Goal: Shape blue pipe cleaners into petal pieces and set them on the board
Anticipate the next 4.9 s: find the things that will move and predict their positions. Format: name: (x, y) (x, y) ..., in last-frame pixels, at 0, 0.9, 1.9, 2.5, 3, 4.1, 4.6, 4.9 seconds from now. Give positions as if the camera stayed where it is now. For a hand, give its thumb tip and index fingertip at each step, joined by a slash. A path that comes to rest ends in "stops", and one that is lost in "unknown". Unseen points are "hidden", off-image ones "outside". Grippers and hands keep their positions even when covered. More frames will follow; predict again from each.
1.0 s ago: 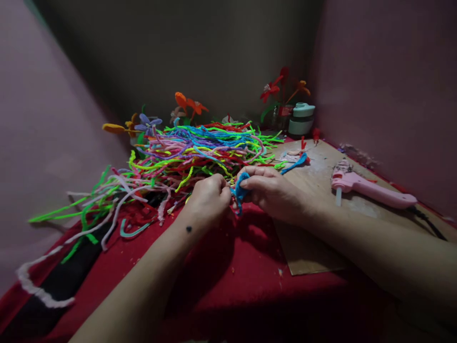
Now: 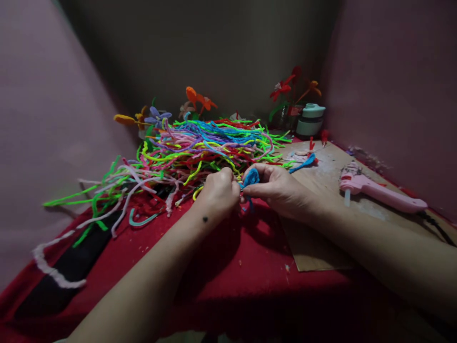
blue pipe cleaner petal: (248, 182) (250, 177) (251, 179) (252, 180) (254, 180) (256, 177) (254, 173) (258, 164)
right hand: (246, 194)/(247, 183) (249, 191)/(249, 170) (250, 188)/(250, 169) (252, 166)/(254, 173) (255, 163)/(256, 170) (257, 160)/(265, 171) (255, 164)/(256, 174) (251, 170)/(258, 183)

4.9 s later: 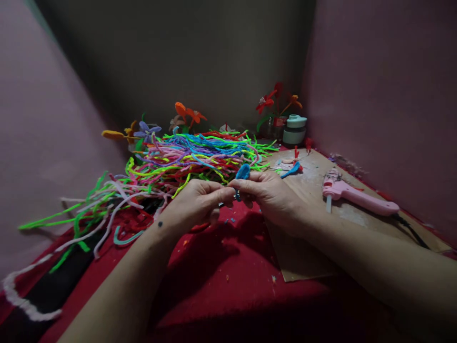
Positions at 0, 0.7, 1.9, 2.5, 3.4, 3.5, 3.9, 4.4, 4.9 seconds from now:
blue pipe cleaner petal: (241, 177) (230, 199) (231, 202) (232, 202) (233, 207) (233, 208) (231, 208) (229, 199) (230, 193)
left hand: (235, 190)/(231, 203) (231, 188)/(229, 194) (234, 193)/(227, 203) (231, 191)/(229, 200) (236, 197)/(228, 205) (236, 199)/(229, 207) (233, 200)/(229, 205) (229, 188)/(224, 197) (229, 197)/(228, 194)
right hand: (233, 183)/(242, 195) (226, 205)/(224, 216) (238, 201)/(240, 211) (241, 207)/(237, 209) (233, 210)/(235, 218) (233, 212)/(236, 219) (229, 213)/(236, 220) (225, 207)/(235, 214) (229, 201)/(233, 209)

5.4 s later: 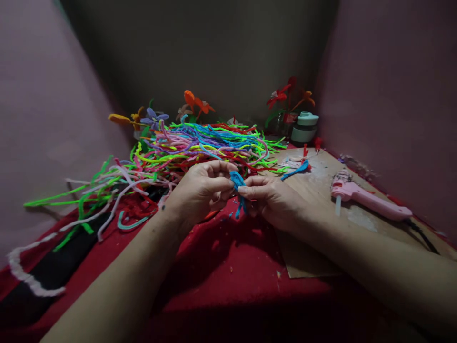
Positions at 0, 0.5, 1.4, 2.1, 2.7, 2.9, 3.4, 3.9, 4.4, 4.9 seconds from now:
blue pipe cleaner petal: (239, 186) (239, 187) (245, 177) (244, 178) (255, 162) (256, 163) (257, 165) (254, 167) (261, 160) (265, 155)
scissors with yellow and red handles: (212, 212) (212, 212) (212, 212) (212, 212) (212, 212) (212, 212) (212, 212) (212, 212) (221, 193) (222, 181)
left hand: (236, 189)/(237, 174) (238, 175)/(233, 187) (242, 191)/(237, 197) (232, 182)/(229, 191) (236, 183)/(238, 189) (255, 180)/(255, 193) (252, 186)/(253, 195) (235, 205)/(237, 205) (216, 204)/(215, 203) (212, 199)/(219, 185)
right hand: (238, 192)/(243, 194) (235, 194)/(240, 201) (241, 182)/(243, 188) (237, 188)/(242, 195) (247, 168)/(252, 178) (248, 168)/(252, 176) (250, 167)/(254, 178) (247, 172)/(253, 178) (255, 165)/(261, 170) (260, 159)/(260, 164)

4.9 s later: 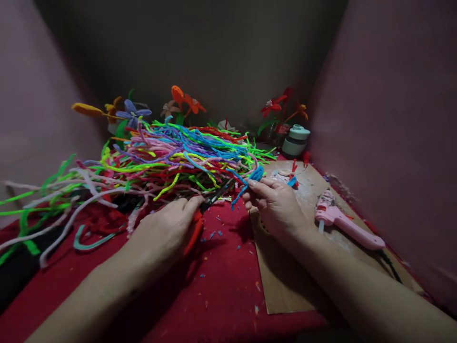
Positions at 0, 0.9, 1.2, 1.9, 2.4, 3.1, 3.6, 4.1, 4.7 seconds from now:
blue pipe cleaner petal: (255, 177) (251, 181) (251, 181) (249, 181) (248, 182) stops
scissors with yellow and red handles: (205, 205) (212, 213) (213, 214) stops
left hand: (194, 220)/(203, 201) (191, 222)/(202, 207) (195, 228)/(204, 209) (198, 234)/(208, 217) (198, 235)/(209, 217) (191, 229)/(205, 210) (190, 229)/(204, 211) (191, 230)/(203, 212) (195, 233)/(206, 216)
right hand: (249, 181)/(249, 187) (246, 186)/(246, 194) (246, 186)/(248, 195) (244, 186)/(247, 193) (242, 188)/(246, 194) (243, 187)/(244, 192) (241, 189)/(245, 196) stops

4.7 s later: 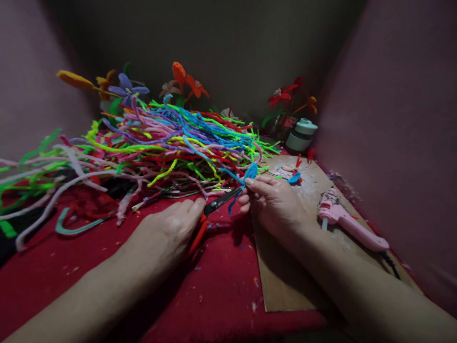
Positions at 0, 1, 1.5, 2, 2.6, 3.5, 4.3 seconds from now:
blue pipe cleaner petal: (250, 175) (249, 177) (252, 173) (249, 174) (249, 183) (239, 183) (235, 198)
scissors with yellow and red handles: (209, 208) (209, 209) hidden hidden (156, 211) stops
right hand: (246, 181)/(249, 187) (245, 183)/(248, 188) (247, 179)/(251, 185) (246, 180)/(249, 186) (241, 188)/(244, 196) (236, 195)/(246, 204) (234, 204)/(243, 214)

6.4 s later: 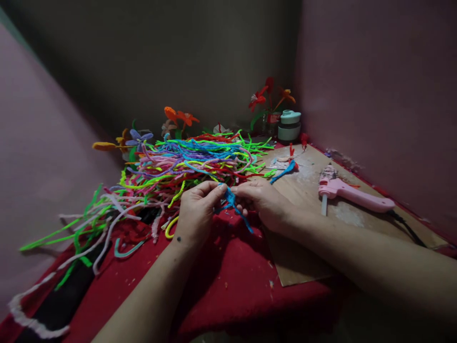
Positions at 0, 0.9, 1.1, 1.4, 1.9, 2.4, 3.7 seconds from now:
blue pipe cleaner petal: (231, 198) (234, 186) (230, 190) (227, 195) (224, 197) (226, 196) (233, 191)
left hand: (228, 187)/(226, 193) (229, 193)/(228, 196) (230, 193)/(229, 191) (232, 199)/(234, 197) (227, 193)/(226, 198) (233, 196)/(229, 201) (231, 196)/(228, 204)
right hand: (231, 195)/(239, 203) (232, 194)/(241, 203) (231, 202)/(239, 208) (226, 209)/(235, 213) (232, 207)/(228, 207) (236, 201)/(231, 208) (231, 198)/(241, 205)

